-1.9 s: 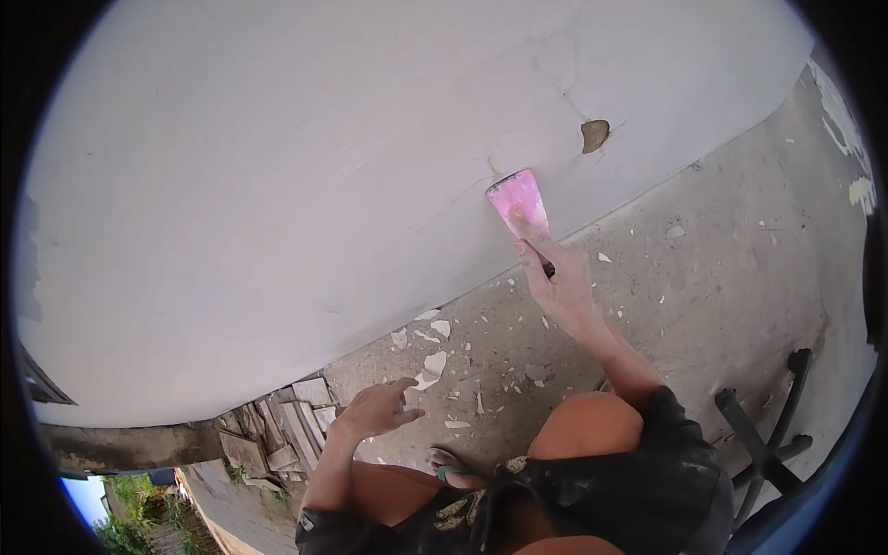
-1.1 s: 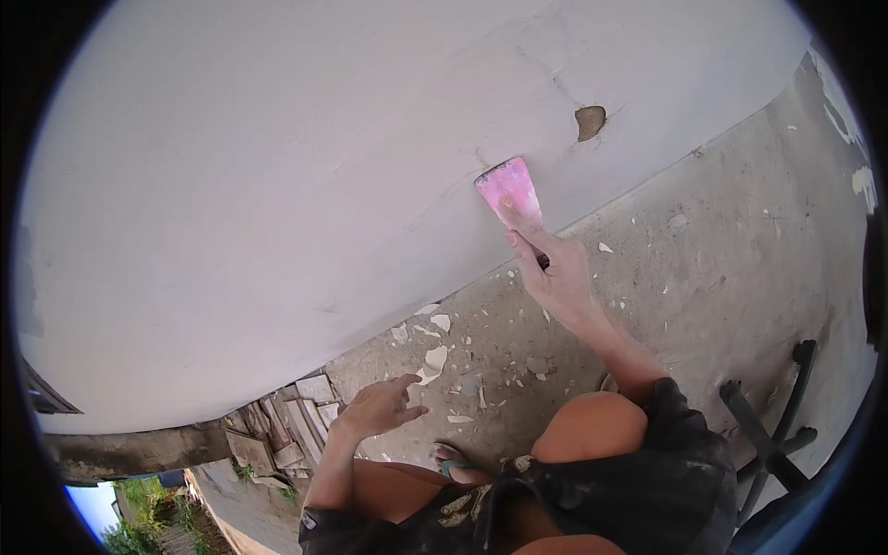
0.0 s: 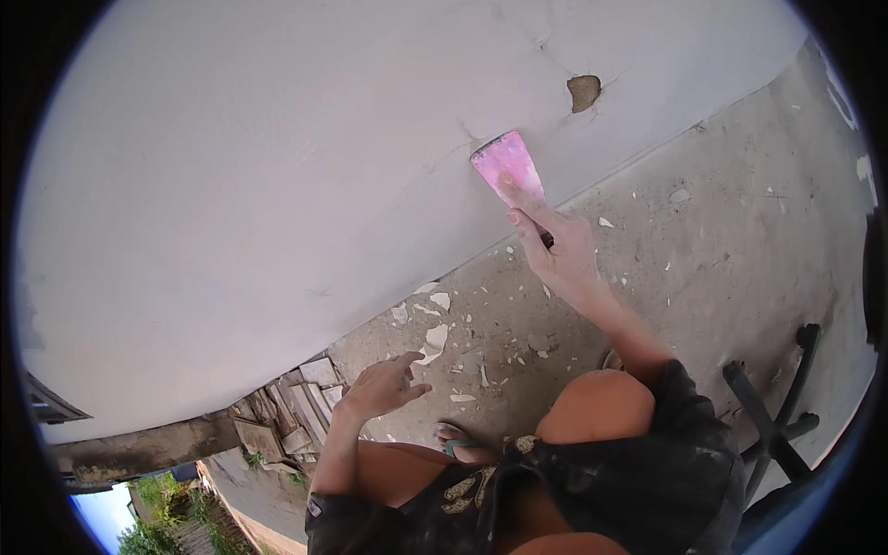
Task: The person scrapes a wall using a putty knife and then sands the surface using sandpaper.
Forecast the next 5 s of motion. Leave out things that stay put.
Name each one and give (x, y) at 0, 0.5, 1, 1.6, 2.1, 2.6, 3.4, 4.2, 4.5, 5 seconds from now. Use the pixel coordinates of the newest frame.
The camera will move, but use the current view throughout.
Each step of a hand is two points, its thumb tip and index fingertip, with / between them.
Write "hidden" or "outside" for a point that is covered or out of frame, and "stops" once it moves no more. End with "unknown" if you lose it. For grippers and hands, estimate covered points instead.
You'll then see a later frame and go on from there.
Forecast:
pink putty knife with black handle: (526, 198) (527, 198) (535, 199) (509, 178) (519, 192) (529, 196) (526, 195) (520, 201) (525, 202) (514, 181)
left hand: (428, 389)/(420, 357) (425, 387)/(417, 355) (426, 385)/(419, 354) (428, 386)/(421, 355) (422, 391)/(414, 358) (426, 391)/(417, 358) (424, 391)/(416, 359) (430, 393)/(422, 361) (433, 384)/(425, 352) (446, 369)/(439, 341)
right hand: (514, 217)/(501, 178) (512, 207)/(499, 170) (525, 211)/(513, 175) (507, 205)/(491, 170) (510, 209)/(495, 173) (507, 207)/(493, 168) (508, 205)/(492, 165) (513, 219)/(498, 182) (514, 225)/(498, 186) (505, 196)/(491, 159)

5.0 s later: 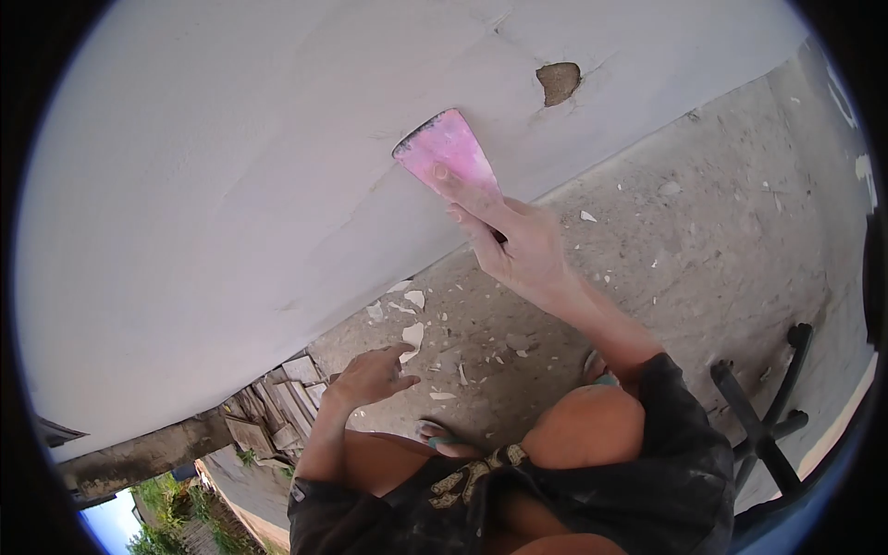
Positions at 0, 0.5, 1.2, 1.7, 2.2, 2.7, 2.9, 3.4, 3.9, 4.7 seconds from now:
pink putty knife with black handle: (473, 190) (503, 196) (488, 191) (548, 228) (487, 259) (499, 242) (499, 242) (474, 238) stops
rolled reddish-brown sandpaper: (336, 379) (327, 391) (340, 375) (336, 376) (450, 357) (509, 341) (514, 337) (509, 319) stops
left hand: (416, 378)/(409, 347) (407, 389)/(400, 356) (422, 377)/(416, 346) (416, 378)/(411, 342) (468, 298)/(483, 294) (517, 294)/(532, 289) (516, 294)/(530, 285) (496, 288)/(502, 270) (497, 287)/(511, 280) (502, 283)/(510, 274)
right hand: (464, 206)/(443, 167) (493, 214)/(476, 174) (466, 208)/(445, 168) (542, 253)/(563, 182) (480, 259)/(484, 259) (489, 240)/(493, 231) (485, 245)/(492, 237) (451, 238)/(460, 228) (460, 247)/(469, 240) (463, 243)/(465, 237)

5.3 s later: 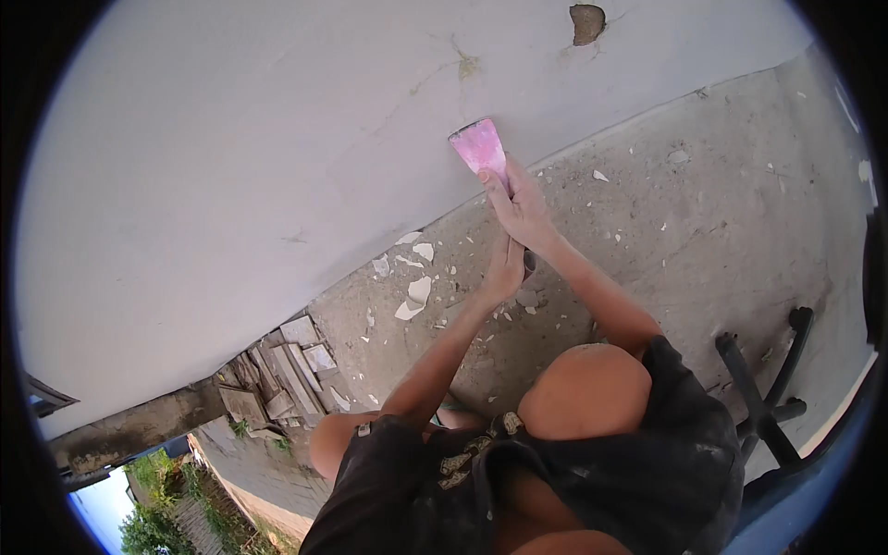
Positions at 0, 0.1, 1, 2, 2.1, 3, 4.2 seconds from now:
right hand: (485, 178)/(486, 175) (481, 174)/(484, 170) (487, 169)/(487, 162) (491, 174)/(491, 161) (492, 174)/(494, 164) (492, 173)/(494, 165) (498, 183)/(504, 176)

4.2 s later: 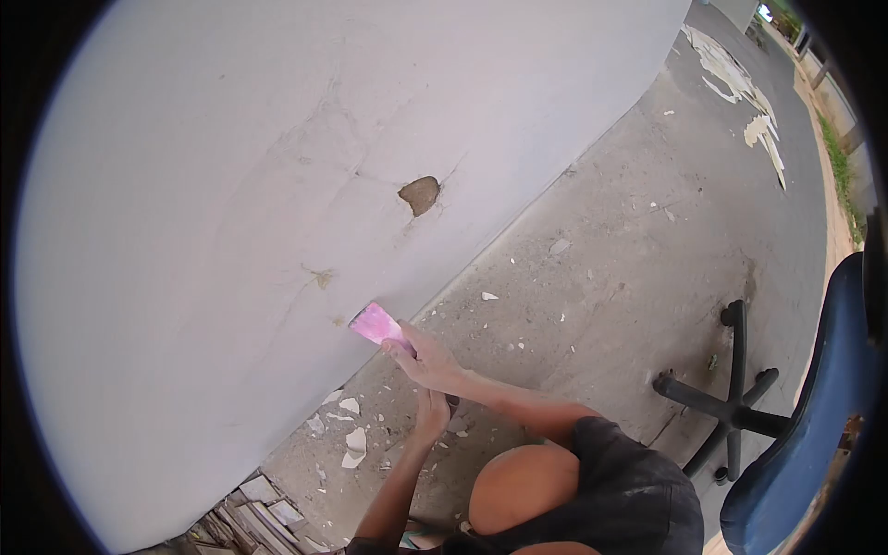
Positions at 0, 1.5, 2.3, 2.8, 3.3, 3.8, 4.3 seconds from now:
rolled reddish-brown sandpaper: (452, 405) (451, 400) (443, 401) (447, 403) (434, 410) (436, 409) (439, 404)
left hand: (435, 375)/(443, 367) (434, 377)/(448, 377) (424, 373)/(437, 373) (425, 376)/(440, 376) (415, 383)/(425, 377) (416, 378)/(427, 372) (417, 374)/(429, 374)
right hand: (387, 347)/(393, 335) (376, 343)/(383, 335) (374, 343)/(373, 333) (380, 343)/(379, 331) (370, 346)/(366, 332) stops

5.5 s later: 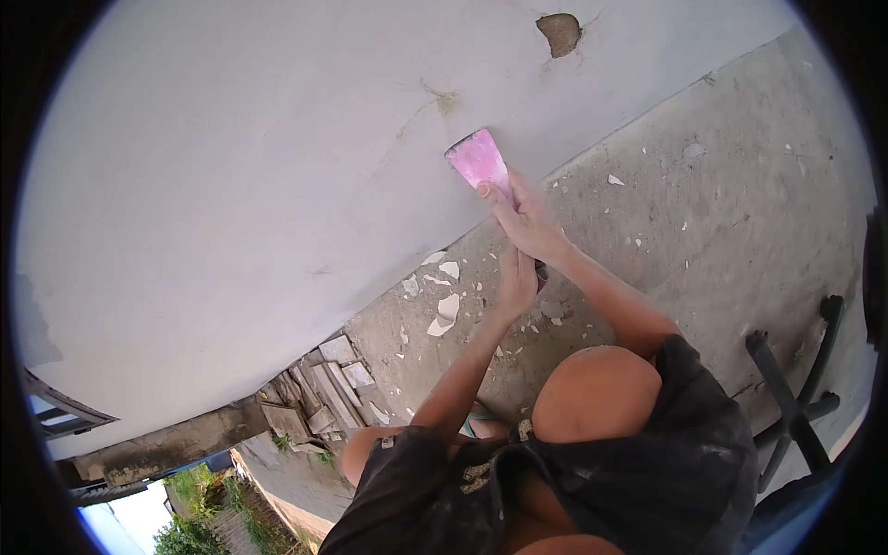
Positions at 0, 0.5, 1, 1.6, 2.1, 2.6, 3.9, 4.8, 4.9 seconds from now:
pink putty knife with black handle: (495, 187) (504, 202) (503, 190) (502, 188) (503, 190) (504, 186) (575, 127) stops
rolled reddish-brown sandpaper: (540, 277) (542, 287) (547, 286) (545, 279) (550, 282) (552, 274) (411, 312) (342, 284) (338, 282)
left hand: (525, 232)/(540, 229) (526, 249)/(541, 259) (533, 247)/(549, 251) (528, 235)/(544, 236) (533, 243)/(551, 250) (540, 232)/(555, 245) (436, 289)/(417, 262) (364, 253)/(326, 250) (361, 252)/(326, 252)
right hand: (483, 180)/(478, 170) (488, 202)/(487, 193) (489, 196)/(489, 187) (483, 188)/(483, 176) (493, 192)/(491, 178) (494, 187)/(495, 178) (558, 137)/(556, 97) (551, 134)/(549, 96) (552, 131)/(549, 95)

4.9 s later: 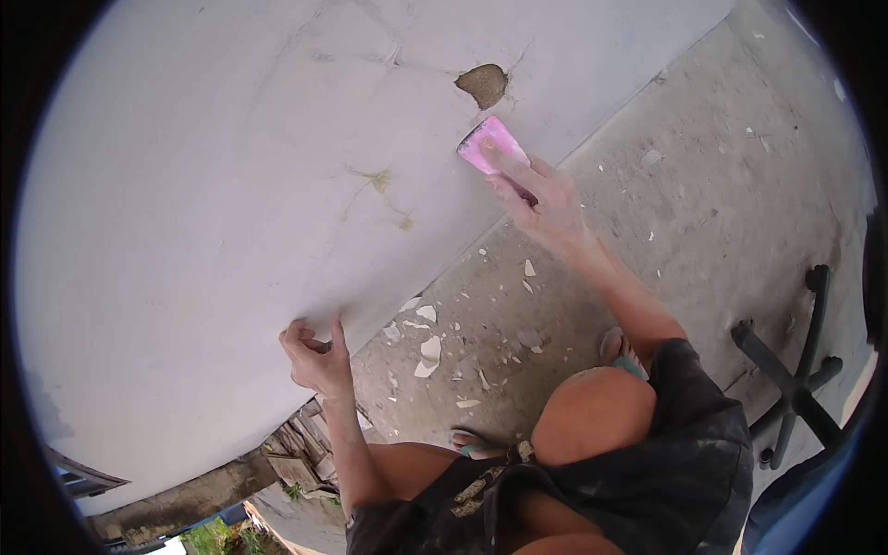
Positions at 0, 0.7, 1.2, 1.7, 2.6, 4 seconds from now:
pink putty knife with black handle: (513, 169) (489, 140) (565, 163) (612, 200) (536, 130) (557, 156)
rolled reddish-brown sandpaper: (318, 348) (311, 349) (312, 351) (346, 329) (294, 331) (298, 330)
left hand: (335, 317)/(302, 322) (329, 314)/(298, 324) (323, 319)/(303, 328) (362, 296)/(352, 298) (336, 258)/(281, 228) (334, 259)/(285, 229)
right hand: (493, 183)/(485, 149) (465, 152)/(450, 104) (546, 169)/(567, 93) (609, 187)/(619, 138) (522, 137)/(543, 75) (556, 156)/(568, 99)

